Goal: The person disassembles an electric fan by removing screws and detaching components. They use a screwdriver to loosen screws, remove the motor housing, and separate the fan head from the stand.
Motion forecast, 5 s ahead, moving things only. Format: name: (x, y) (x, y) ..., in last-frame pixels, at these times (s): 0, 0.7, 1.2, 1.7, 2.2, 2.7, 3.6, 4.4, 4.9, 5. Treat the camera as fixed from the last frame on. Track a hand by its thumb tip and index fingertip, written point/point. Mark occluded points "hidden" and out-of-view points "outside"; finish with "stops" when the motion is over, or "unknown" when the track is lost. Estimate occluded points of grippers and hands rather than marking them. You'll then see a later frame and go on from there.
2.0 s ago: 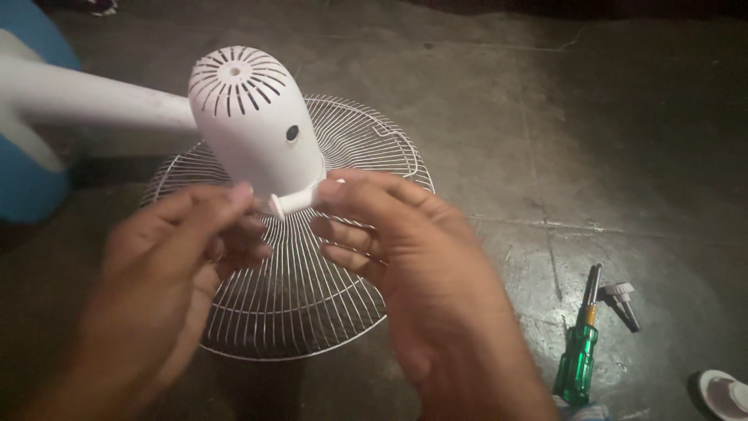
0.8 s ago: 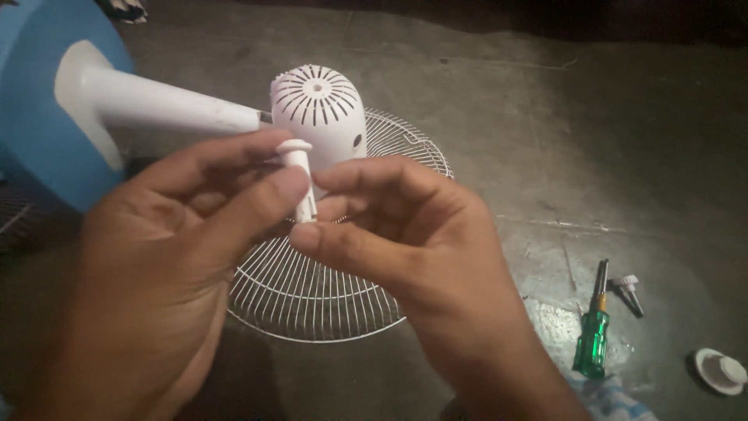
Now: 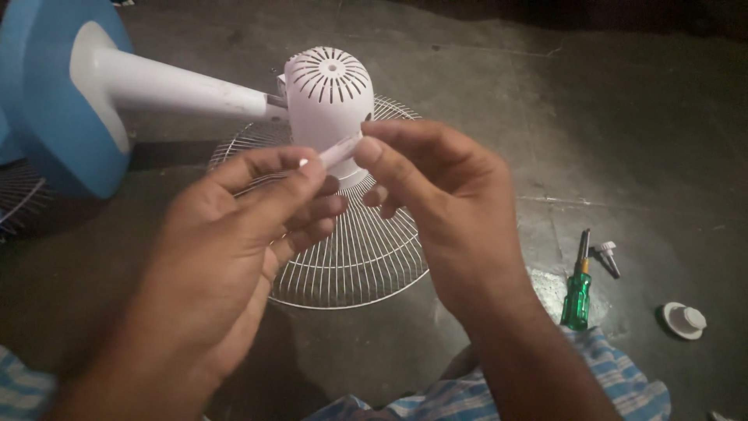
white plastic pin: (335, 153) (426, 176) (572, 209) hidden hidden hidden (619, 252) stops
white vented motor cover: (330, 103) (330, 103) (330, 103) (330, 103) (330, 103) (330, 103) (334, 100) (300, 125) (312, 106) (310, 115)
electric fan with blue base and wire grille: (333, 178) (333, 178) (333, 178) (333, 178) (333, 178) (333, 178) (332, 171) (306, 189) (319, 168) (319, 168)
left hand: (303, 172)/(316, 162) (397, 193)/(419, 211) (577, 204)/(566, 205) (688, 265)/(624, 288) (699, 262)/(611, 265) (342, 143)/(331, 108) (213, 121)/(222, 78) (190, 133)/(199, 72) (313, 151)/(283, 52) (304, 170)/(271, 78)
right hand: (369, 161)/(365, 139) (437, 177)/(419, 164) (595, 212)/(582, 209) (608, 299)/(610, 294) (604, 281)/(624, 284) (569, 174)/(606, 161) (331, 180)/(394, 110) (329, 201)/(345, 137) (319, 175)/(356, 89) (313, 176)/(351, 91)

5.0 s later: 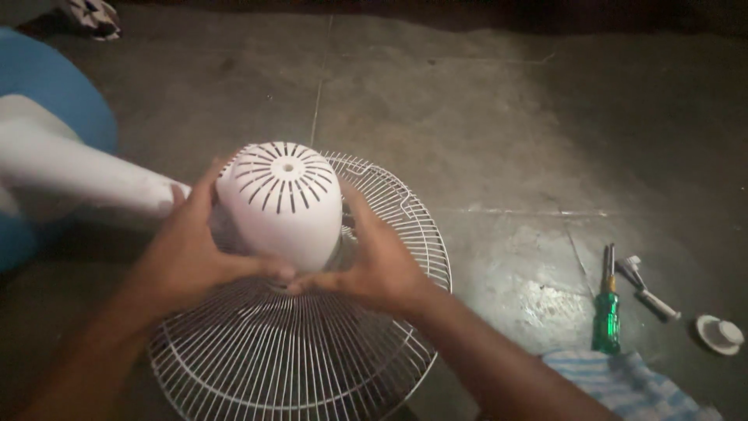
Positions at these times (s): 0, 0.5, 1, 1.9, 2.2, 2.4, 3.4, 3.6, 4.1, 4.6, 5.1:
white vented motor cover: (283, 208) (284, 195) (278, 185) (248, 169) (271, 172) (306, 187) (435, 249) (441, 268) (453, 274) (484, 255) (562, 229)
left hand: (281, 275)/(233, 164) (284, 279)/(227, 183) (286, 268)/(234, 171) (270, 263)/(241, 180) (289, 266)/(251, 181) (322, 277)/(275, 194) (427, 356)/(353, 225) (431, 353)/(370, 240) (413, 316)/(328, 201) (461, 295)/(348, 167) (546, 269)/(459, 176)
right hand: (292, 290)/(329, 172) (298, 275)/(326, 175) (292, 270)/(321, 165) (273, 270)/(295, 148) (296, 274)/(323, 149) (329, 286)/(356, 153) (438, 341)/(457, 187) (454, 351)/(464, 201) (476, 343)/(476, 212) (486, 321)/(497, 203) (522, 288)/(550, 186)

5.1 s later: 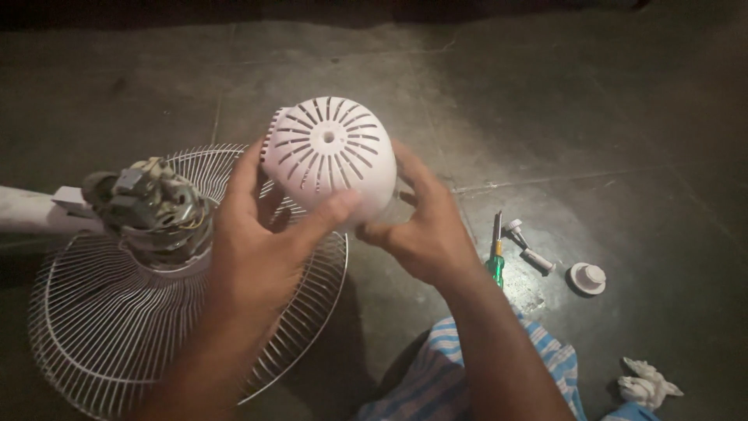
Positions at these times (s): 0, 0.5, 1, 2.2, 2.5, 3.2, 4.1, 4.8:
white vented motor cover: (331, 161) (376, 156) (437, 158) (545, 178) (502, 163) (523, 185) (514, 176) (514, 176)
green-handled screwdriver: (497, 257) (497, 257) (497, 257) (497, 257) (497, 257) (497, 257) (497, 257) (481, 248)
left hand: (345, 202)/(285, 137) (413, 184)/(326, 138) (476, 180)/(389, 129) (585, 196)/(511, 154) (543, 190)/(472, 156) (544, 215)/(476, 174) (191, 310)/(98, 231) (175, 313)/(58, 269)
right hand: (361, 232)/(374, 143) (435, 190)/(431, 152) (508, 169)/(482, 165) (629, 177)/(567, 178) (593, 165)/(544, 171) (585, 178)/(554, 195) (506, 199)/(534, 207) (476, 293)/(488, 278)

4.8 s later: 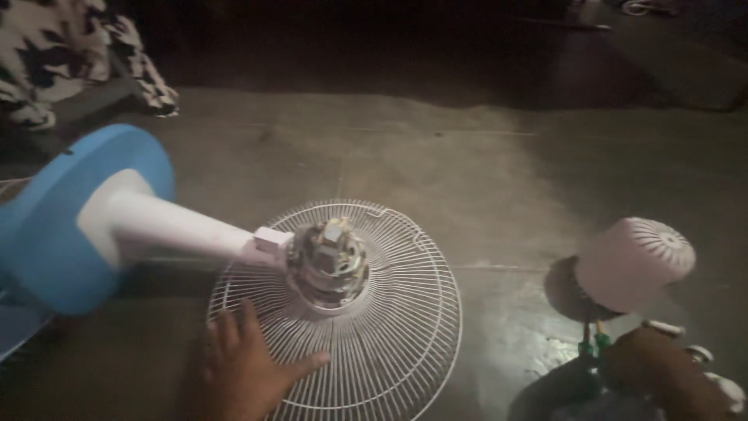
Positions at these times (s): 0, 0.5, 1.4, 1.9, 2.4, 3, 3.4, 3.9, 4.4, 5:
electric fan with blue base and wire grille: (331, 281) (331, 281) (327, 282) (326, 279) (334, 280) (325, 297) stops
green-handled screwdriver: (597, 343) (497, 301) (417, 291) (402, 318) (395, 338) (375, 309) (362, 320) (360, 326) (362, 332) (355, 335)
left hand: (321, 359)/(241, 305) (319, 360)/(237, 305) (210, 258)/(231, 260) (257, 203)/(261, 214) (276, 191)/(269, 199) (322, 278)/(308, 239) (312, 286)/(301, 261) (314, 283)/(305, 260) stops
right hand: (598, 393)/(610, 379) (476, 328)/(469, 314) (418, 300)/(410, 256) (402, 325)/(414, 279) (400, 340)/(416, 296) (362, 321)/(381, 330) (352, 320)/(370, 350) (349, 328)/(364, 366) (351, 333)/(364, 368) (349, 330)/(344, 366)

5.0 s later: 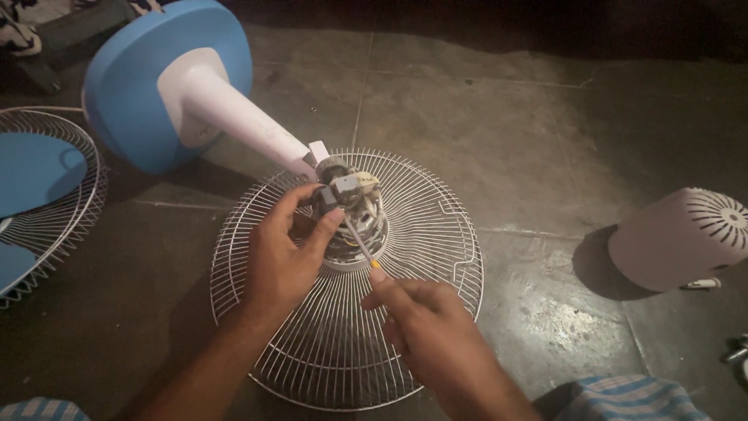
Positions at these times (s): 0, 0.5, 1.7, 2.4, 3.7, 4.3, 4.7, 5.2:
green-handled screwdriver: (382, 276) (386, 275) (377, 276) (375, 277) (384, 278) (380, 278) (377, 281) (368, 283)
left hand: (338, 214)/(326, 189) (336, 215)/(324, 189) (316, 199)/(315, 182) (338, 210)/(326, 184) (337, 216)/(328, 190) (334, 216)/(324, 192) (312, 202)/(309, 210) (317, 202)/(317, 184)
right hand: (374, 270)/(365, 311) (372, 273)/(366, 306) (383, 277)/(365, 293) (370, 279)/(365, 286) (376, 283)/(377, 281) (376, 284)/(376, 283) (401, 276)/(375, 299) (385, 277)/(353, 292)

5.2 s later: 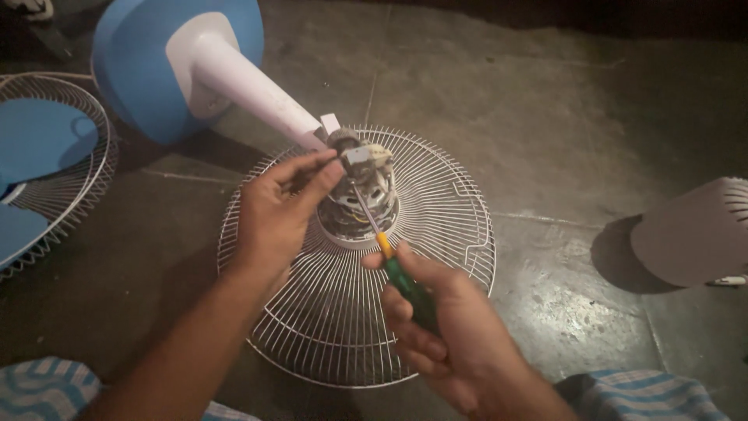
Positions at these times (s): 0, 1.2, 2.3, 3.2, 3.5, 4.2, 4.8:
green-handled screwdriver: (389, 257) (399, 247) (401, 252) (395, 251) (400, 255) (394, 256) (402, 249)
left hand: (337, 172)/(336, 154) (340, 171)/(341, 153) (353, 184)/(344, 155) (353, 185)/(346, 158) (355, 186)/(346, 161) (349, 176)/(345, 156) (346, 175)/(344, 157)
right hand: (407, 252)/(373, 267) (388, 263)/(402, 238) (392, 265)/(399, 249) (386, 260)/(394, 237) (384, 261)/(390, 250) (381, 268)/(387, 257) (431, 258)/(396, 262)

